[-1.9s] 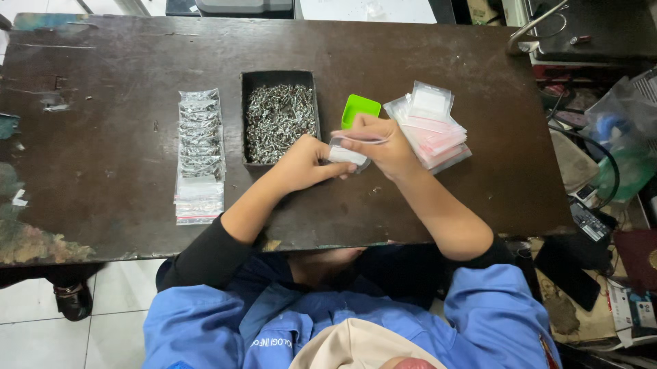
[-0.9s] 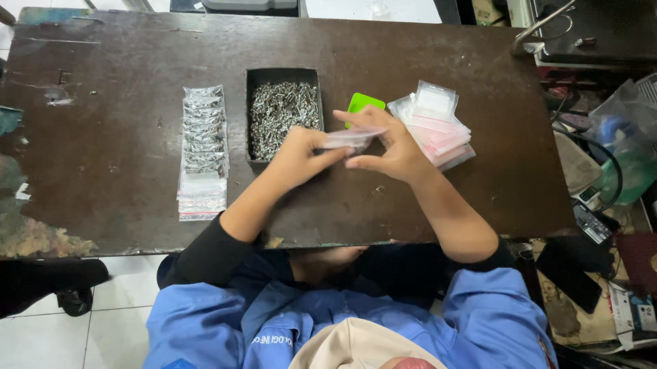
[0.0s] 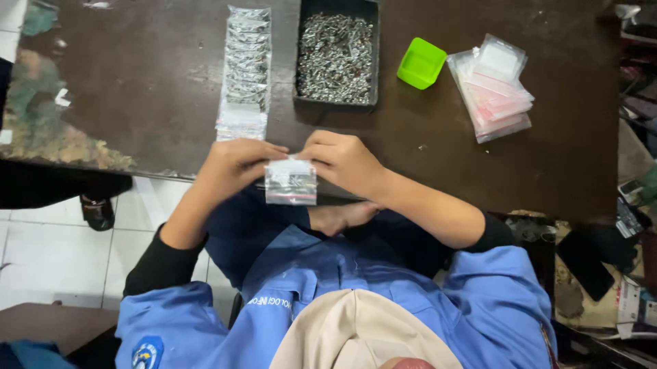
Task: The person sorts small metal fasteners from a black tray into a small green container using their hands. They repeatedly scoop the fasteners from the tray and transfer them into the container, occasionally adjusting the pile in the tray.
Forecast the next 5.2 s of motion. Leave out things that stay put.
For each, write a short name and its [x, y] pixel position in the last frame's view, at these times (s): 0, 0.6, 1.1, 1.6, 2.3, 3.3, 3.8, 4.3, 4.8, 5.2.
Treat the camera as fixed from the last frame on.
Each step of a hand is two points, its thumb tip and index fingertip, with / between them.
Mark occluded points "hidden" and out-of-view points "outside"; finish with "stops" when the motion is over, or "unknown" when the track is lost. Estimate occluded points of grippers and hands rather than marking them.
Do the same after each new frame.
small clear zip bag of fasteners: [291, 180] [230, 135] [223, 129] [233, 133] [239, 135] [261, 114] stops
left hand: [276, 164]/[284, 157] [225, 119]/[221, 121] [207, 134]/[219, 126] [248, 134]/[244, 127] [229, 122]/[220, 103] [275, 75]/[260, 36] [276, 51]/[260, 15] [272, 26]/outside [276, 48]/[264, 13] [276, 68]/[261, 30]
right hand: [304, 161]/[300, 161] [253, 127]/[257, 131] [261, 119]/[259, 116] [258, 122]/[257, 105] [272, 116]/[279, 121] [339, 94]/[355, 105] [379, 81]/[385, 91] stops

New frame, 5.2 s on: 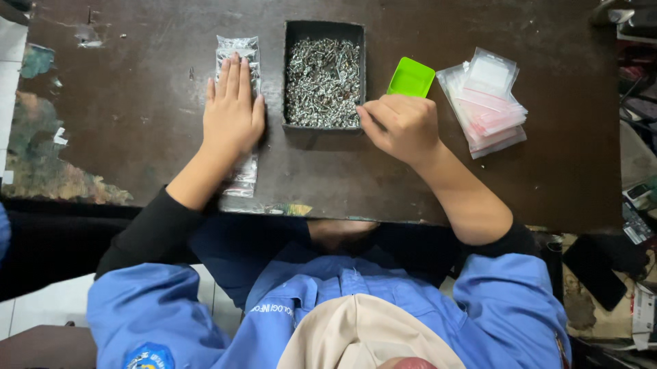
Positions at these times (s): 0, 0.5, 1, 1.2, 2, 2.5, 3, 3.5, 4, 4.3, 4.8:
small green plastic container: [411, 80] [411, 80] [407, 93] [404, 99] [411, 104] stops
handful of small metal fasteners: hidden hidden hidden hidden [325, 76] [317, 68] [309, 68] [306, 68] [308, 64] [313, 62] [309, 58]
left hand: [262, 97]/[244, 61] [276, 106]/[248, 71] [332, 90]/[333, 53] [336, 101]/[338, 68] [341, 97]/[335, 80] [341, 60]/[324, 71] [303, 41]/[316, 56] [303, 45]/[317, 25] [309, 65]/[310, 30] [309, 51]/[317, 31] [321, 55]/[315, 26]
right hand: [359, 105]/[370, 115] [400, 76]/[409, 91] [384, 110]/[391, 56] [382, 121]/[392, 57] [380, 118]/[387, 59] [380, 117]/[382, 66] [379, 116]/[382, 67] stops

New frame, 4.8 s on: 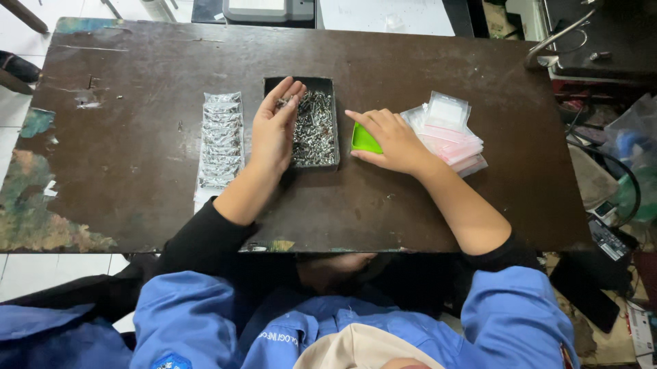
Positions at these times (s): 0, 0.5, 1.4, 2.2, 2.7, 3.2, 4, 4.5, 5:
handful of small metal fasteners: [284, 106] [288, 112] [290, 116] [339, 152] [344, 161] [330, 144] [341, 152] [335, 148] [327, 143]
left hand: [295, 102]/[289, 80] [279, 97]/[283, 86] [275, 106]/[288, 99] [310, 135]/[348, 121] [311, 137]/[354, 128] [287, 125]/[338, 111] [305, 129]/[350, 120] [302, 128]/[346, 114] [295, 127]/[335, 109]
right hand: [352, 155]/[349, 114] [353, 154]/[349, 114] [353, 154]/[350, 113] [360, 137]/[356, 125] [350, 149]/[350, 146] [369, 126]/[370, 121] [357, 136]/[356, 126] [370, 128]/[369, 121] [377, 129]/[375, 125]

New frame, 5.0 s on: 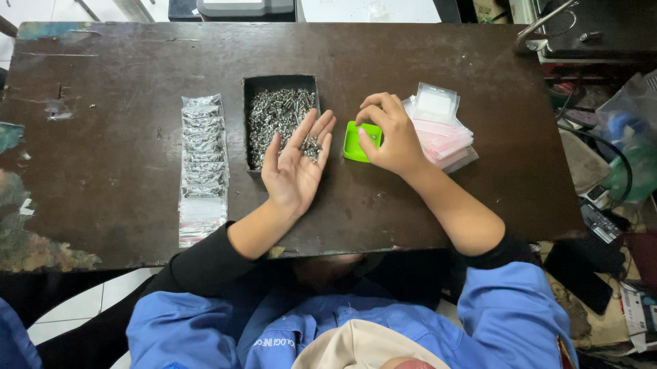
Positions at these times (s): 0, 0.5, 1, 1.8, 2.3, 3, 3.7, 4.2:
handful of small metal fasteners: [310, 148] [326, 162] [331, 165] [333, 167] [315, 154] [320, 156] [327, 162] [322, 162]
left hand: [275, 133]/[317, 111] [284, 138]/[336, 124] [294, 140]/[340, 131] [298, 139]/[340, 130] [280, 136]/[321, 113] [284, 138]/[326, 115] [288, 146]/[337, 129] [280, 141]/[331, 123]
right hand: [362, 129]/[360, 126] [333, 159]/[331, 151] [335, 154]/[336, 150] [336, 156]/[335, 152] [365, 118]/[365, 120] [337, 156]/[331, 146] [329, 177]/[325, 172] [349, 143]/[352, 143]

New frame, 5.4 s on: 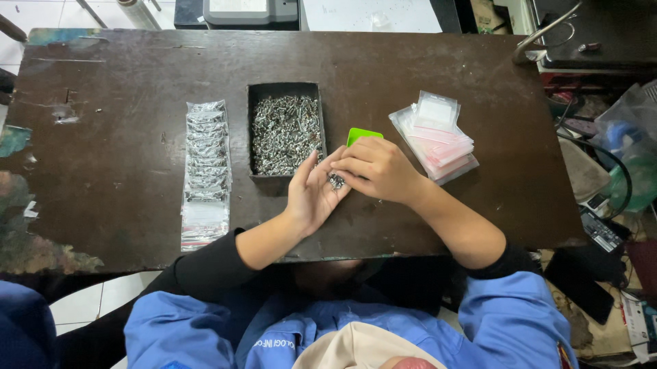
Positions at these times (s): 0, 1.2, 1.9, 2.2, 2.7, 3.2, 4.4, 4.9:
handful of small metal fasteners: [336, 179] [322, 168] [329, 175] [329, 175] [320, 164] [329, 170] [332, 176] [333, 176]
left hand: [310, 151]/[346, 147] [283, 144]/[330, 129] [293, 149]/[336, 137] [295, 151]/[337, 139] [282, 145]/[323, 126] [292, 148]/[333, 131] [307, 151]/[339, 139] [305, 151]/[339, 141]
right hand: [336, 169]/[339, 167] [363, 135]/[356, 126] [332, 170]/[332, 167] [331, 169]/[331, 165] [362, 130]/[369, 129] [338, 164]/[331, 154] [337, 168]/[333, 166] [341, 163]/[332, 158]

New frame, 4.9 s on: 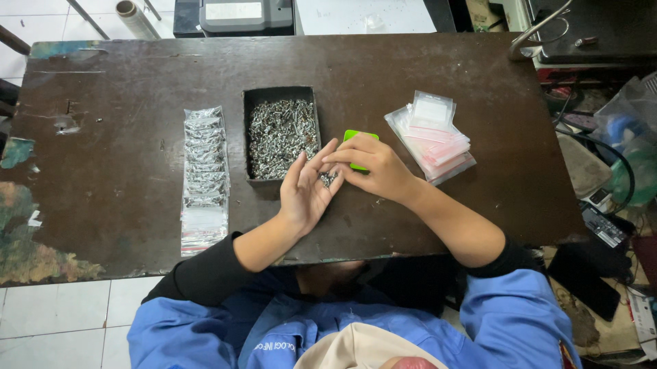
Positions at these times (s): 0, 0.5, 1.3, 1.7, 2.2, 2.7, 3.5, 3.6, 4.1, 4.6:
left hand: [300, 154]/[334, 142] [287, 150]/[325, 132] stops
right hand: [335, 164]/[326, 160] [362, 140]/[344, 123] [331, 171]/[331, 167] [329, 173]/[326, 169] [361, 139]/[342, 125] [345, 153]/[336, 149] [329, 174]/[325, 174] [330, 172]/[323, 169] [332, 168]/[323, 163] [357, 131]/[352, 118]

